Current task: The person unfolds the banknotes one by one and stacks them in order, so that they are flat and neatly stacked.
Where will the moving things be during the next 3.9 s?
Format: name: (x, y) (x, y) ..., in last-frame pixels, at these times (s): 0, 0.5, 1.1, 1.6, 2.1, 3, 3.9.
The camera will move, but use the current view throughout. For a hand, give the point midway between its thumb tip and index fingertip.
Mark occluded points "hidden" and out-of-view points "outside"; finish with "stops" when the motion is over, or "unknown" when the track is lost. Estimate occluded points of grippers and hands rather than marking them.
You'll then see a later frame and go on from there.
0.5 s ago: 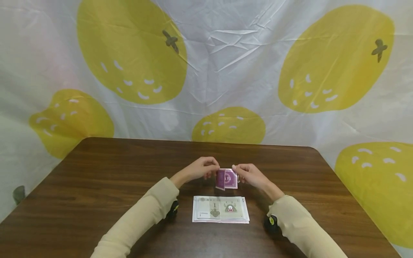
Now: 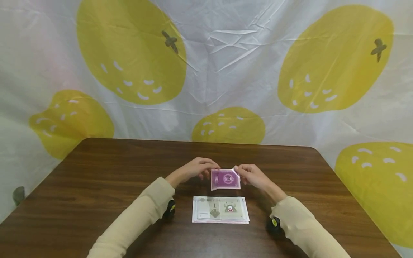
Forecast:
purple banknote: (225, 179) (221, 182) (222, 191) (223, 203) (221, 207) stops
left hand: (219, 165) (214, 171) (213, 179) (210, 191) (207, 194) (207, 195) (221, 170)
right hand: (236, 170) (240, 174) (237, 181) (237, 189) (236, 194) (237, 196) (249, 171)

